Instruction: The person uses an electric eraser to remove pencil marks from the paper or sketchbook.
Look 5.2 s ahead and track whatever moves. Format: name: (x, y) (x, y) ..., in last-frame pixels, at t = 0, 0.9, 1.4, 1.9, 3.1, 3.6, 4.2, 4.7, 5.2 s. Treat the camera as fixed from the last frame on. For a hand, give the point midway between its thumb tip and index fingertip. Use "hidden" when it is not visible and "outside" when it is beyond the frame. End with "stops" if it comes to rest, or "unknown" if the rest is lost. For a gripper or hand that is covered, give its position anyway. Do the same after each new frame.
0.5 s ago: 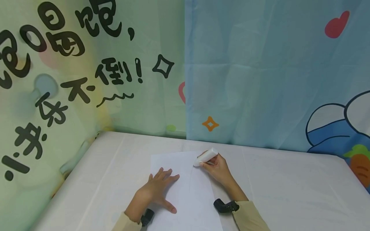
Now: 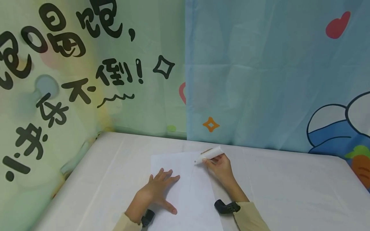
white electric eraser: (210, 155) (207, 152) (204, 155) (202, 156) stops
right hand: (216, 154) (215, 152) (212, 155) (209, 157) stops

